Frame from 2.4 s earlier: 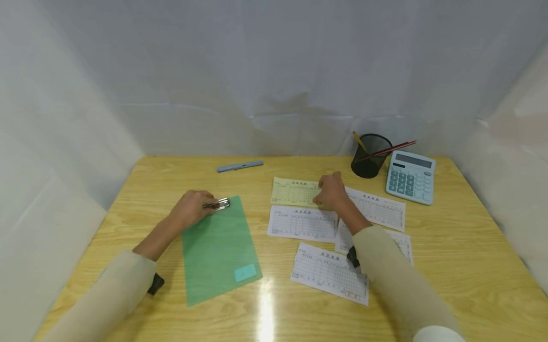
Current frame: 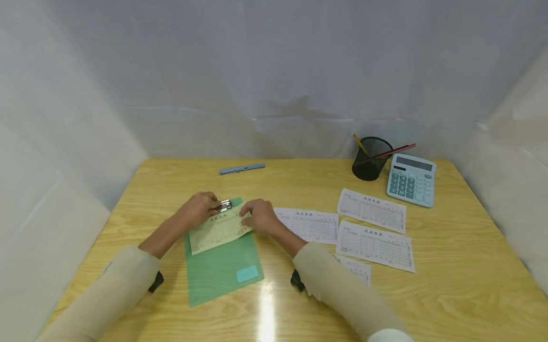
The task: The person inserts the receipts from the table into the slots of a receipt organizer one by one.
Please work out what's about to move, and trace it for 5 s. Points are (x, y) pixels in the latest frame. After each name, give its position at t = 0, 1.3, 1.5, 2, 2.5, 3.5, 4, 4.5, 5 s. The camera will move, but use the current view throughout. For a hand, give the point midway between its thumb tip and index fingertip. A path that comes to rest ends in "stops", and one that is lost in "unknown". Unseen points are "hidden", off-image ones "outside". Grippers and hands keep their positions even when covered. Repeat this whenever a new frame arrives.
white receipt: (306, 225) (306, 225) (306, 225) (306, 225) (306, 225) (304, 223) (301, 220) (299, 218) (299, 206)
right hand: (235, 217) (231, 211) (231, 211) (233, 208) (259, 206) (313, 225) (308, 220) (308, 219) (308, 204)

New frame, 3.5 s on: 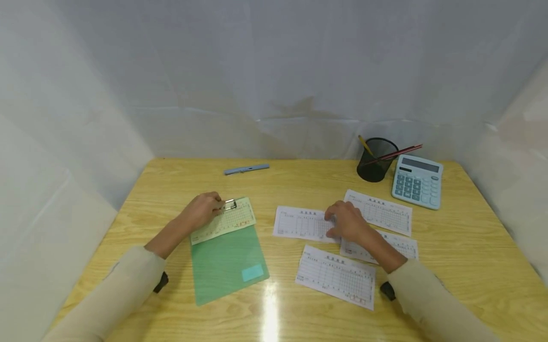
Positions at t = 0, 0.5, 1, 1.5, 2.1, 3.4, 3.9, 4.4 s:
white receipt: (307, 224) (305, 221) (303, 219) (302, 207) (276, 202) (220, 228) stops
right hand: (317, 226) (312, 221) (312, 220) (312, 205) (286, 197) (236, 219) stops

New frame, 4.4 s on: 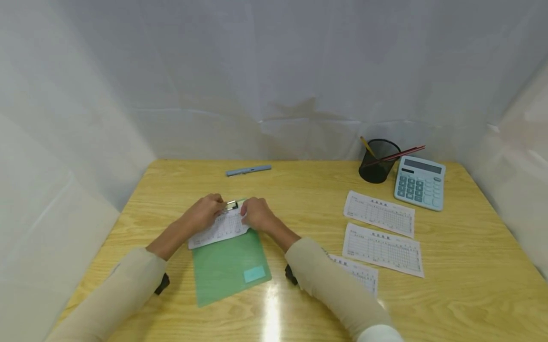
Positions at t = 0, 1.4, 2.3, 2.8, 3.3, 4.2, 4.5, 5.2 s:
white receipt: (379, 214) (379, 214) (379, 214) (378, 215) (377, 215) (362, 199) (335, 199) (251, 226)
right hand: (237, 217) (270, 206) (376, 211) (389, 219) (389, 219) (373, 199) (348, 197) (265, 215)

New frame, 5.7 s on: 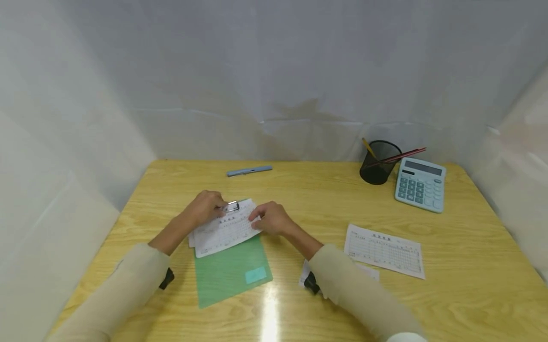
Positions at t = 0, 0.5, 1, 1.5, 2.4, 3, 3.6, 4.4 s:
right hand: (246, 222) (241, 221) (240, 222) (240, 221) (238, 218) (242, 214) (298, 206) (385, 242)

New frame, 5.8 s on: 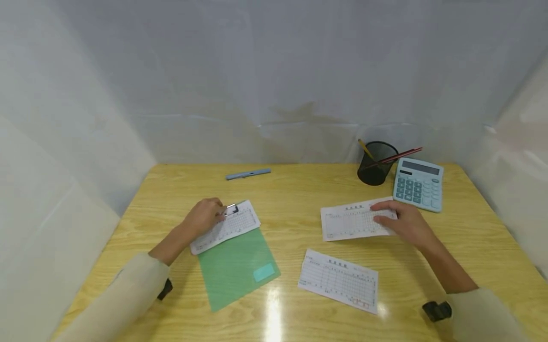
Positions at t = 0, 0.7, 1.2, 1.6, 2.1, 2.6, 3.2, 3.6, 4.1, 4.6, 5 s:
white receipt: (360, 219) (273, 225) (235, 234) (226, 232) (223, 233) (223, 234) (222, 234) (222, 232) stops
right hand: (361, 211) (280, 213) (244, 219) (238, 221) (237, 222) (236, 221) (235, 219) (235, 219) (233, 216) (256, 209) (297, 214)

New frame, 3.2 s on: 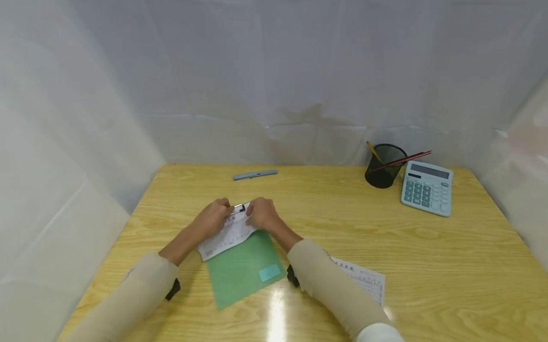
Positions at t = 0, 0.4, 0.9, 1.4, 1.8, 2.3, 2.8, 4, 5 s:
white receipt: (366, 279) (366, 279) (366, 279) (366, 279) (366, 279) (366, 279) (347, 284) (347, 279) (329, 237)
right hand: (241, 219) (242, 219) (240, 216) (262, 209) (304, 215) (343, 263) (355, 285) (358, 272) (334, 227)

